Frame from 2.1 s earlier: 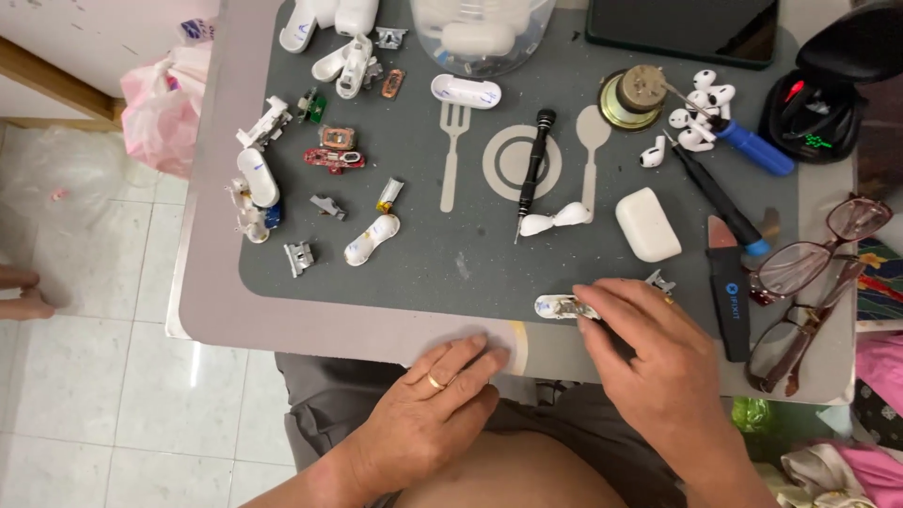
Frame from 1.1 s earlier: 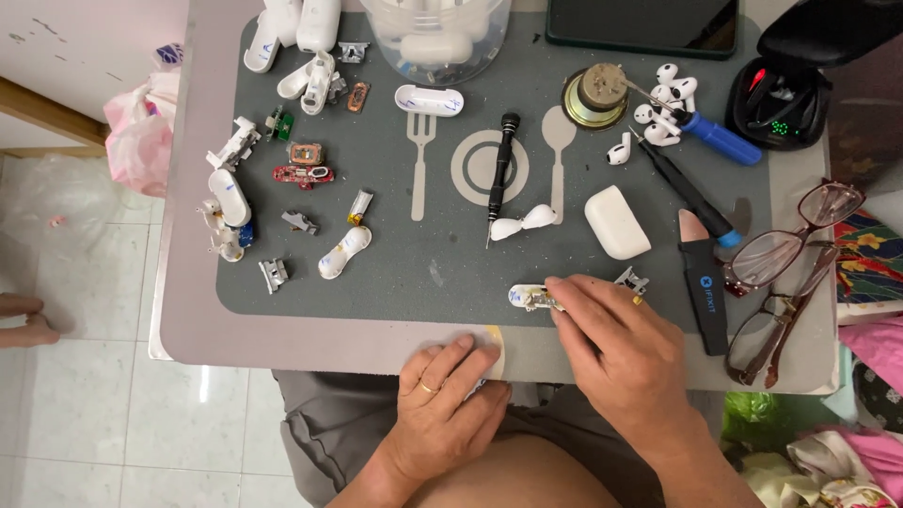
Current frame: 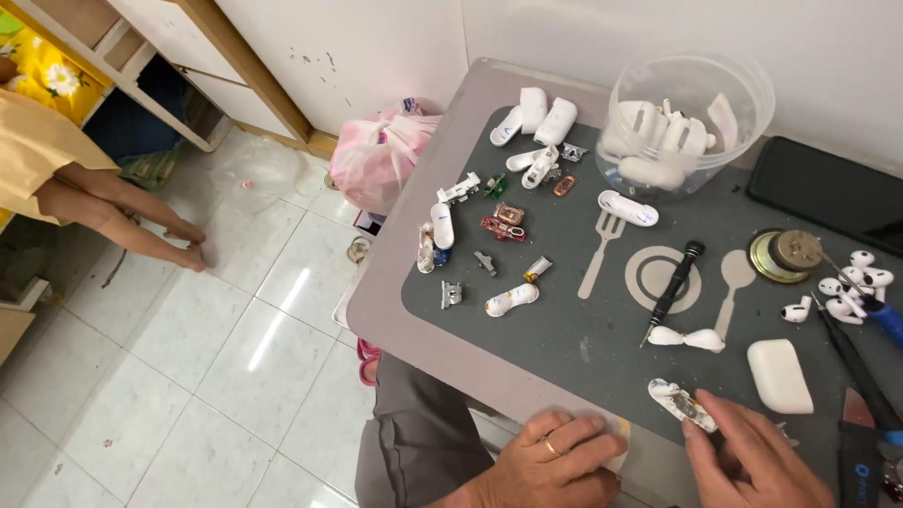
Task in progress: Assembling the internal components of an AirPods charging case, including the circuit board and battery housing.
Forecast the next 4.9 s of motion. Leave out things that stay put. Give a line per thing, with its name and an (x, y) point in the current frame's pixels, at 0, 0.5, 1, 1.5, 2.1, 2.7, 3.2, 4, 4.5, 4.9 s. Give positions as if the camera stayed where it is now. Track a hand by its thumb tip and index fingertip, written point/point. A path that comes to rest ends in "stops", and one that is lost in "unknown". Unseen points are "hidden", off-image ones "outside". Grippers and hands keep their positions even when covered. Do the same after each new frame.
red circuit board with attached battery: (504, 226) (504, 226) (504, 232) (510, 227) (504, 204) (510, 213) stops
white case insert with wires: (425, 250) (425, 250) (425, 250) (425, 250) (425, 250) (425, 250) (425, 250) (421, 254) (406, 260) (404, 264)
left hand: (617, 480)/(607, 481) (471, 259)/(477, 229) (489, 242)/(511, 216) (497, 240)/(522, 213) (490, 202)/(500, 193) (497, 208)/(504, 202) (439, 225)/(456, 206) (415, 273)/(412, 244) (405, 277)/(396, 254) (393, 276)/(385, 257)
right hand: (695, 438)/(706, 401) (687, 444)/(715, 402) (681, 444)/(718, 403) (687, 441)/(717, 403) (687, 442)/(713, 402) (688, 439)/(713, 400) (700, 435)/(715, 401) (709, 438)/(729, 399) (692, 448)/(718, 399) (694, 441)/(711, 405)

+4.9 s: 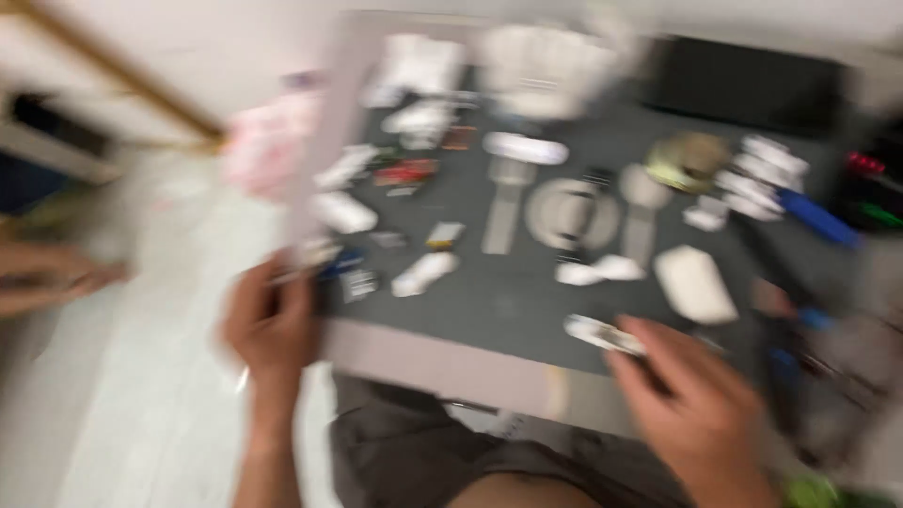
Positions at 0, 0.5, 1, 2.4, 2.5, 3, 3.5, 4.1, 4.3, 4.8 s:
open white charging case inner assembly: (602, 334) (610, 338) (610, 338) (635, 320) (636, 319) (641, 319) (628, 330) (610, 344) (610, 344) (612, 335)
white case insert with wires: (308, 258) (298, 261) (310, 258) (297, 276) (298, 274) (312, 271) stops
white earbud cradle insert: (423, 123) (423, 123) (423, 123) (423, 123) (423, 123) (423, 123) (423, 123) (419, 103) (407, 109) (415, 118)
left hand: (295, 274)/(277, 257) (291, 272)/(289, 253) (300, 266)/(296, 251) (269, 294)/(242, 260) (263, 295)/(239, 263) (252, 289)/(235, 265) (337, 182)/(328, 150) (410, 122)/(409, 101) (392, 106)/(406, 92) (421, 146)/(412, 142)
right hand: (622, 359)/(629, 322) (599, 449)/(614, 437) (627, 364)/(658, 330) (650, 351)/(663, 316) (651, 351)/(662, 316) (656, 350)/(670, 321) (643, 361)/(656, 335) (624, 380)/(637, 350) (622, 379)/(637, 349) (627, 372)/(642, 333)

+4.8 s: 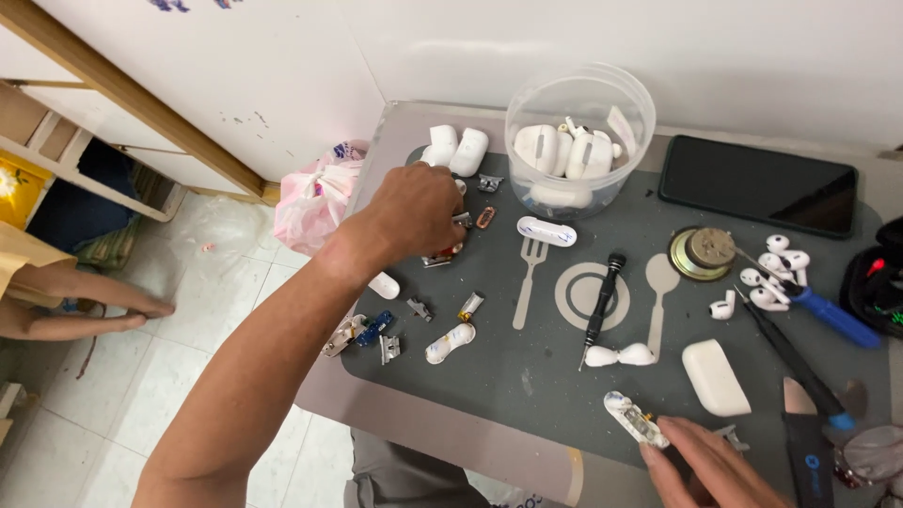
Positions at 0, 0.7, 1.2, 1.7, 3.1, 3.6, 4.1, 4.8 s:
open white charging case inner assembly: (635, 421) (639, 428) (642, 431) (641, 427) hidden hidden hidden (672, 388)
white case insert with wires: (343, 334) (343, 334) (343, 334) (343, 334) (337, 338) (332, 334) (332, 341) (314, 343)
battery with grey metal hinge: (461, 220) (481, 292) (507, 373) (478, 266) (490, 252) stops
left hand: (450, 226)/(442, 221) (499, 324)/(501, 287) (517, 413)/(512, 365) (484, 288)/(479, 266) (292, 328)/(292, 301) (307, 356)/(299, 316) (316, 362)/(299, 331) (316, 373)/(288, 338)

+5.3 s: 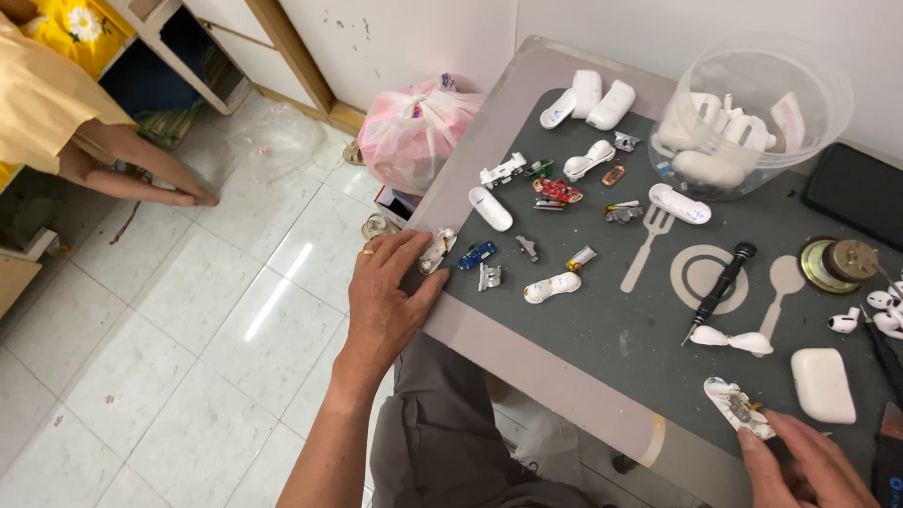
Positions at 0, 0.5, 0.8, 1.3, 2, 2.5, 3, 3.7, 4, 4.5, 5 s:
open white charging case inner assembly: (738, 408) (756, 417) (743, 415) (728, 415) stops
red circuit board with attached battery: (557, 192) (557, 192) (566, 198) (537, 186) (513, 118) (570, 204) (560, 202) stops
white case insert with wires: (437, 250) hidden hidden hidden (447, 256) (447, 256) (446, 248) (449, 260) (447, 264) (443, 270) (443, 270)
small silver battery with yellow tape: (580, 258) (580, 258) (580, 258) (580, 258) (580, 258) (580, 258) (580, 258) (580, 258) (580, 258) (610, 252) (635, 311)
left hand: (446, 276)/(432, 236) (508, 225)/(508, 178) (558, 206)/(577, 181) (544, 202)/(547, 171) (518, 136)/(521, 101) (557, 198)/(574, 171) (443, 261)/(452, 228) (464, 265)/(459, 237) (536, 263)/(533, 237) (611, 253)/(611, 249) (631, 315)/(641, 288)
right hand: (749, 452)/(775, 416) (759, 460)/(788, 435) (750, 451)/(782, 433) (738, 458)/(766, 432) (737, 466)/(758, 433) (742, 450)/(768, 425) (743, 448)/(767, 424) (743, 450)/(768, 430) (744, 453)/(770, 431) (740, 456)/(766, 432) (764, 464)/(804, 447)

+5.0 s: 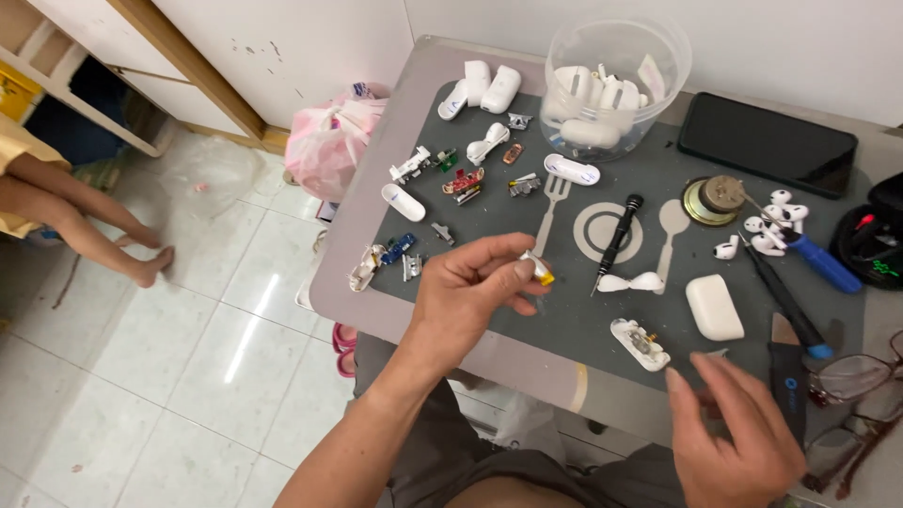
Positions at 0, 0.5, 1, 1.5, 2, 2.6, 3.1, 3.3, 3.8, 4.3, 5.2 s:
blue circuit board: (398, 248) (398, 248) (398, 248) (398, 248) (398, 248) (398, 248) (406, 235) (400, 212) (431, 247) (411, 260) (387, 241)
small silver battery with yellow tape: (538, 268) (579, 326) (558, 377) (607, 331) stops
left hand: (527, 271)/(535, 246) (557, 325)/(572, 316) (557, 380)/(564, 366) (555, 322)/(557, 296) (537, 332)/(544, 321) (471, 323)/(480, 301) (405, 248)/(403, 248) (398, 234)/(399, 224) (412, 258)/(427, 256) (394, 280)/(391, 267) (375, 264)/(370, 248)
right hand: (672, 381)/(698, 359) (588, 346)/(596, 317) (576, 402)/(584, 376) (662, 388)/(686, 363) (666, 373)/(679, 355) (677, 377)/(700, 348) (676, 368)/(691, 351) stops

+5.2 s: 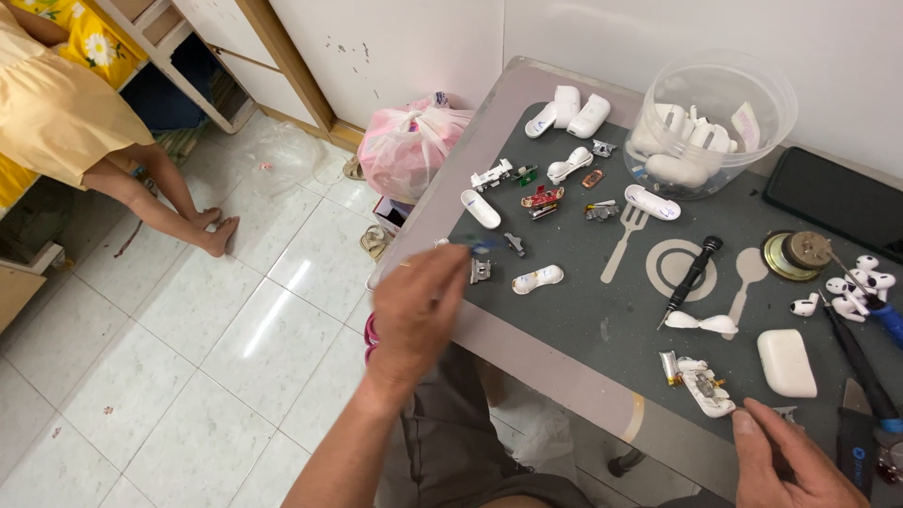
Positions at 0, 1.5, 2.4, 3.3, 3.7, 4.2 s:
open white charging case inner assembly: (705, 385) (705, 385) (723, 400) (712, 398) stops
blue circuit board: (473, 243) (478, 262) stops
green circuit board: (525, 175) (537, 175) (637, 345) (619, 323) (570, 362) (590, 360)
left hand: (464, 263)/(466, 247) (530, 179)/(545, 166) (638, 368)/(649, 340) (597, 305)/(631, 313) (612, 311)/(625, 299) (568, 247)/(654, 264)
right hand: (742, 426)/(754, 410) (741, 430)/(758, 415) (740, 432)/(761, 409) (729, 432)/(750, 407) (729, 432)/(751, 408) (718, 447)/(752, 435)

